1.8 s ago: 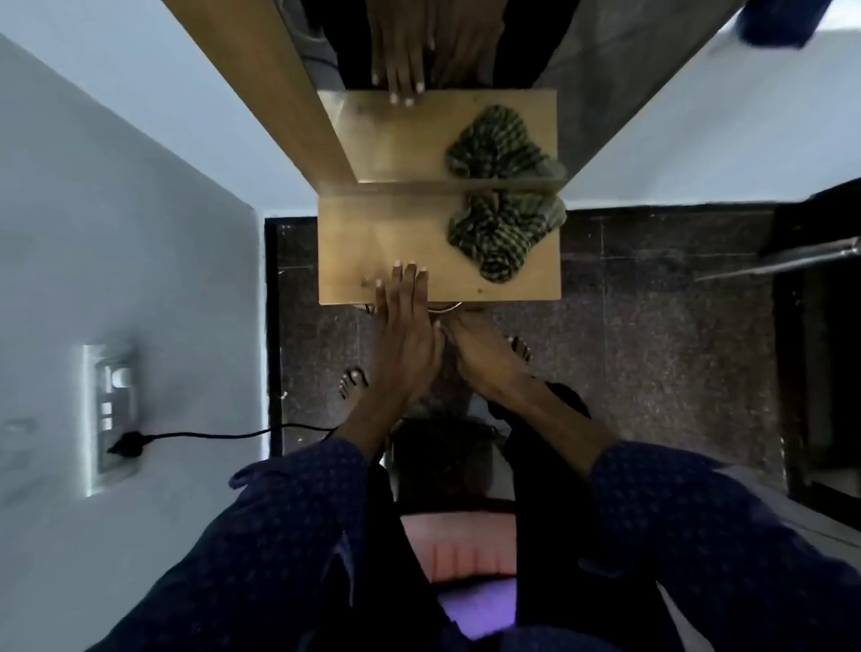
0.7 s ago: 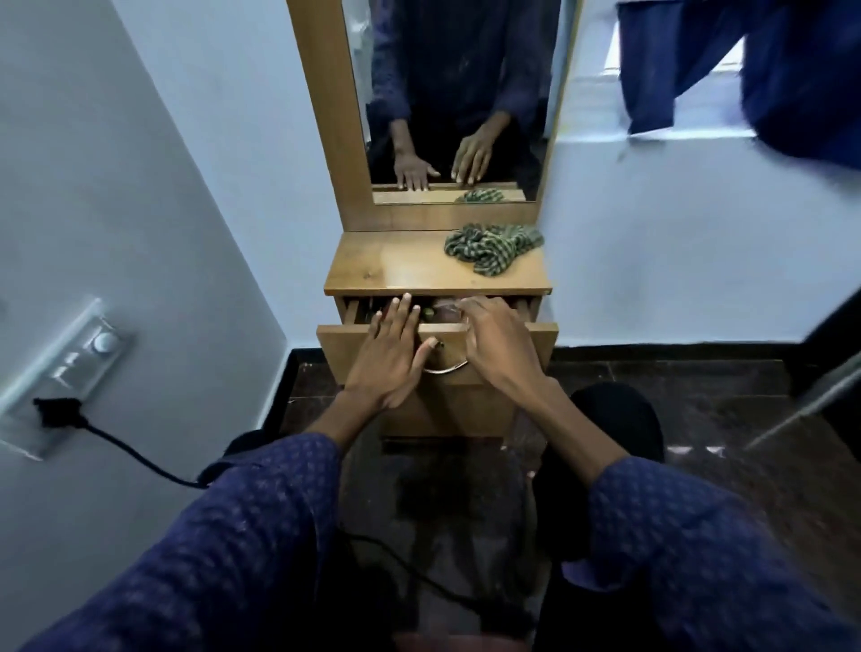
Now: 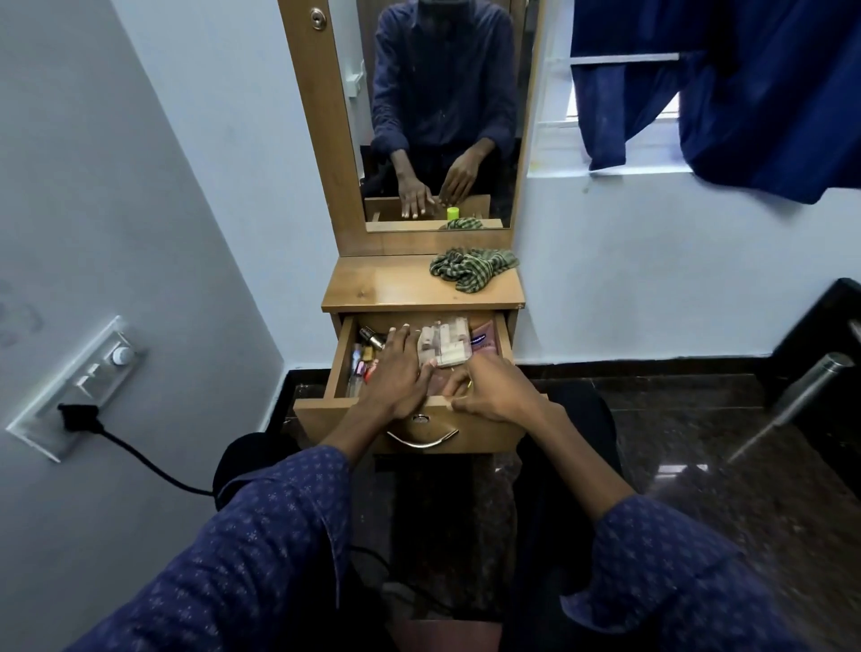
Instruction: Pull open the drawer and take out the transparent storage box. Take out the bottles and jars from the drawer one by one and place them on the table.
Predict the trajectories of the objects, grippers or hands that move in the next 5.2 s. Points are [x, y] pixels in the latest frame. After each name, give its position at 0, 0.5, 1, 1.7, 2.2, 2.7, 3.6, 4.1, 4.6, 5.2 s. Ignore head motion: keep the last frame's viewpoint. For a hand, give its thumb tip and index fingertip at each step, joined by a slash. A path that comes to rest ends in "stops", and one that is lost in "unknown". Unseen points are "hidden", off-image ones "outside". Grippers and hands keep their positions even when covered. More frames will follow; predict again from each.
transparent storage box: [445, 343] [441, 351] [441, 352] [412, 305] [377, 278] [362, 262] stops
left hand: [432, 360]/[413, 331] [425, 350]/[411, 349] [435, 353]/[421, 358] [384, 307]/[379, 300] [362, 292]/[354, 279] [347, 281]/[338, 265] [370, 332]/[377, 324] [366, 357]/[371, 354] [361, 351]/[366, 345] [381, 361]/[362, 365]
right hand: [453, 407]/[450, 401] [447, 359]/[452, 379] [463, 357]/[470, 347] [446, 315]/[451, 310] [393, 297]/[410, 291] [380, 281]/[389, 272] [395, 325]/[395, 323] [401, 346]/[385, 340] [405, 364]/[402, 345] [401, 354]/[400, 343]

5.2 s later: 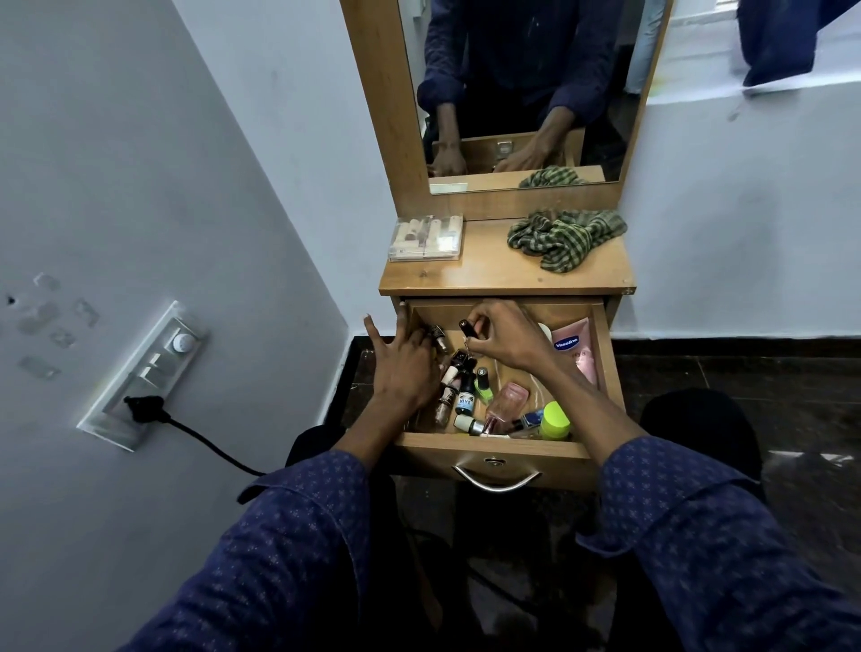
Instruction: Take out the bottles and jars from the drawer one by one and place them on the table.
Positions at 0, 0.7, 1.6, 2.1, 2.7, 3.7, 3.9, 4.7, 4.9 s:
gold nail polish with black cap: hidden [440, 352] [420, 301] [388, 249] [394, 247] [394, 256] stops
beige nail polish with black cap: [470, 332] [464, 336] [449, 298] [414, 258] [406, 255] stops
blue nail polish with pale cap: [416, 372] [416, 372] [416, 372] [416, 372] [416, 372] [428, 374] [430, 374] [436, 363] [432, 336]
glitter nail polish with shiny cap: [439, 339] [439, 339] [439, 339] [439, 339] [439, 339] [454, 355] [456, 343] [458, 333] [458, 321]
left hand: [447, 354]/[425, 354] [441, 360]/[435, 351] [424, 285]/[413, 290] [395, 242]/[391, 245] [402, 250]/[390, 241] [424, 377]/[422, 359] [427, 377]/[423, 357] [426, 344]/[424, 330] [423, 317]/[418, 307]
right hand: [470, 347]/[469, 335] [470, 332]/[466, 324] [450, 289]/[459, 279] [403, 249]/[423, 243] [403, 246]/[419, 244] [451, 349]/[456, 347] [465, 352]/[464, 344] [461, 339]/[466, 315] [458, 327]/[462, 298]

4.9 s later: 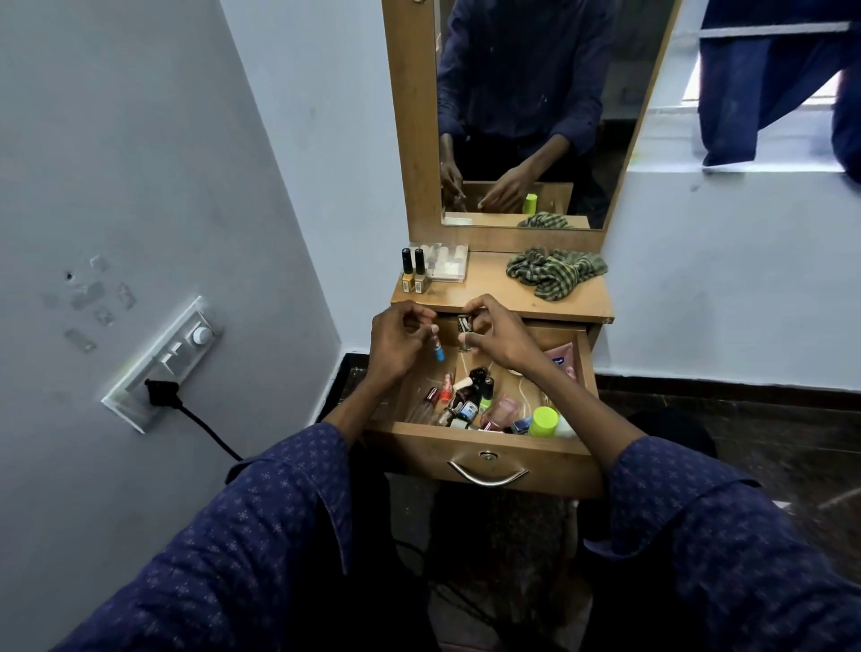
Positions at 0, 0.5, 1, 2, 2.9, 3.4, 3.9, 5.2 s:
blue nail polish with pale cap: [437, 345] [442, 289] [443, 282] stops
glitter nail polish with shiny cap: [465, 331] [458, 283] [455, 277] stops
orange nail polish with pink cap: [445, 393] [445, 393] [445, 393] hidden [450, 381] [456, 327] [477, 248] hidden
dark nail polish with white cap: [468, 382] [468, 382] [468, 382] [468, 382] [475, 377] [477, 328] [499, 258] [493, 241]
left hand: [432, 328]/[428, 318] [433, 274]/[444, 269] [437, 268]/[445, 261] [455, 374]/[448, 362] [455, 376]/[442, 360] [465, 337]/[456, 325] [483, 243]/[479, 246] [490, 238]/[493, 231]
right hand: [462, 339]/[467, 314] [455, 292]/[462, 273] [450, 286]/[458, 267] [498, 371]/[472, 360] [491, 388]/[480, 371] [483, 341]/[482, 327] [498, 263]/[505, 257] [494, 262]/[498, 258]

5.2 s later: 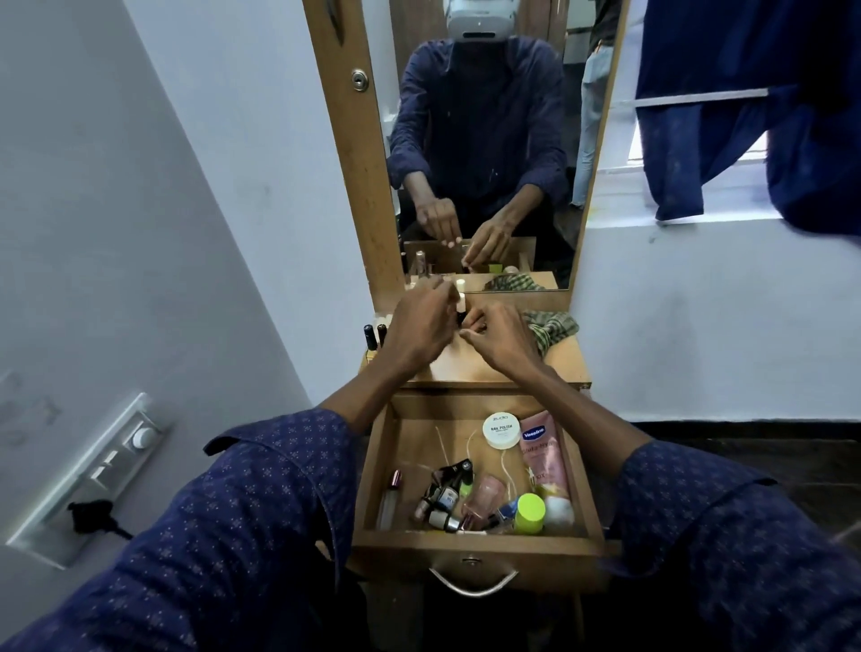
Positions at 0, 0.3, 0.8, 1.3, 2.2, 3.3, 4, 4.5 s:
dark red nail polish with black cap: [451, 473] [451, 473] [451, 471] [453, 471] [456, 390] [446, 323] [441, 333] [441, 333]
green nail polish with black cap: [465, 480] [466, 481] [466, 482] [469, 478] [474, 385] [461, 325] stops
brown nail polish with dark cap: [424, 507] [424, 507] [424, 507] [424, 507] [424, 507] [424, 507] [424, 507] [427, 487]
left hand: [455, 311]/[456, 303] [457, 398]/[457, 389] [452, 476]/[445, 466] [444, 476]/[441, 476] [467, 403]/[459, 385] [445, 326]/[445, 325] [454, 423]/[447, 418] [436, 486]/[425, 473]
right hand: [462, 332]/[465, 328] [466, 412]/[469, 413] [461, 483]/[466, 469] [468, 481]/[470, 470] [478, 386]/[481, 378] [458, 321]/[463, 313] [467, 434]/[465, 432] [471, 481]/[453, 475]

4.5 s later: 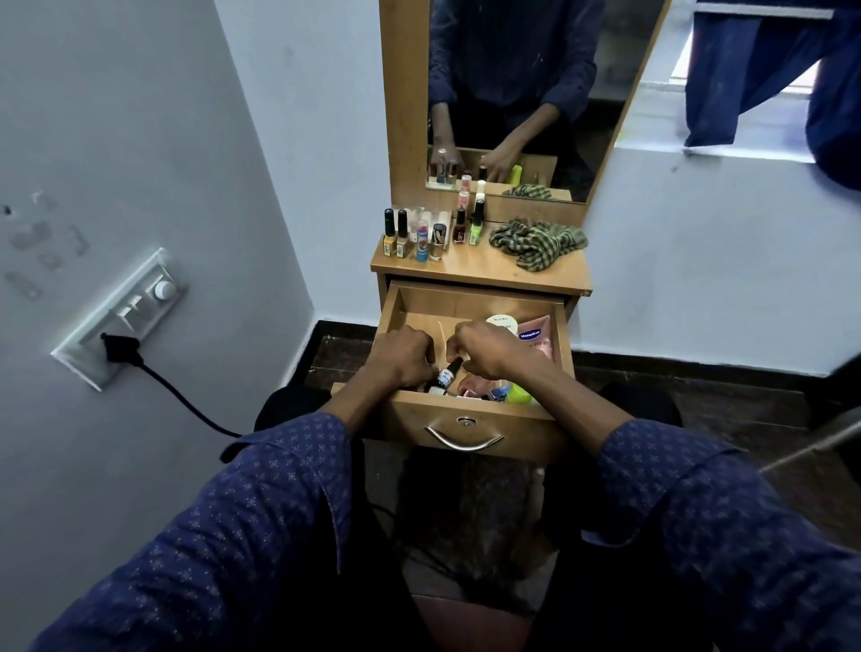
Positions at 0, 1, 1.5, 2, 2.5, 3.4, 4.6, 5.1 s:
brown nail polish with dark cap: [430, 361] [440, 327] [458, 261] [461, 233] [460, 231] [460, 240] stops
dark dropper bottle with white label: [447, 375] [469, 312] [478, 260] [475, 241] stops
small clear bottle with silver cap: [437, 391] [437, 391] [437, 391] [437, 391] [437, 391] hidden [445, 346] [446, 303]
pink spray bottle: [475, 386] [475, 386] [475, 386] [475, 386] [475, 386] [473, 381] [482, 349] [483, 317]
left hand: [437, 366]/[427, 355] [442, 326]/[445, 316] [459, 257]/[462, 246] [465, 231]/[464, 230] [465, 228]/[461, 217] [436, 389]/[443, 383] [431, 354]/[437, 342] [440, 300]/[438, 293]
right hand: [469, 365]/[453, 358] [470, 307]/[474, 299] [478, 249]/[486, 245] [470, 230]/[479, 225] [473, 236]/[484, 225] [490, 392]/[461, 376] [487, 354]/[482, 314] [484, 323]/[484, 289]

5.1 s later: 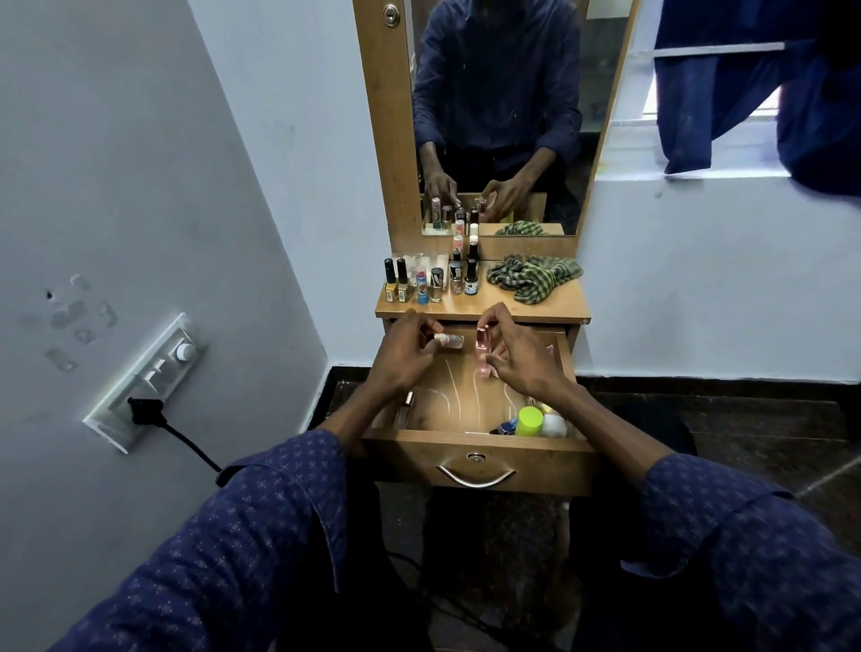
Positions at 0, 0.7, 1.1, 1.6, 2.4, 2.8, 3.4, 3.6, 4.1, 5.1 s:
small clear bottle with silver cap: [448, 341] [454, 280] [454, 284] [451, 283] [452, 286] [452, 286] [452, 286] [452, 286] hidden hidden
pink spray bottle: [484, 352] [466, 282] [467, 283] [467, 281] [467, 285] [467, 285] [467, 285] [467, 285] hidden hidden
small blue bottle with black cap: [506, 428] [506, 428] [506, 428] [506, 428] [506, 428] [508, 427] [503, 412] [479, 388] [436, 300] [439, 285]
lime green bottle: [529, 422] [529, 422] [529, 422] [529, 422] [530, 424] [529, 421] [522, 411] [512, 376] [493, 293] [487, 283]
left hand: [442, 340]/[439, 333] [456, 286]/[455, 278] [457, 280]/[454, 276] [451, 282]/[452, 264] [493, 432]/[488, 421] [496, 432]/[490, 425] [493, 417]/[491, 411] [476, 374]/[477, 373] [432, 290]/[431, 277] [439, 285]/[439, 259]
right hand: [486, 358]/[483, 325] [471, 288]/[476, 265] [467, 289]/[472, 266] [467, 301]/[475, 265] [522, 421]/[532, 400] [518, 421]/[525, 406] [518, 417]/[516, 396] [510, 383]/[506, 359] [488, 295]/[499, 266] [488, 302]/[501, 265]

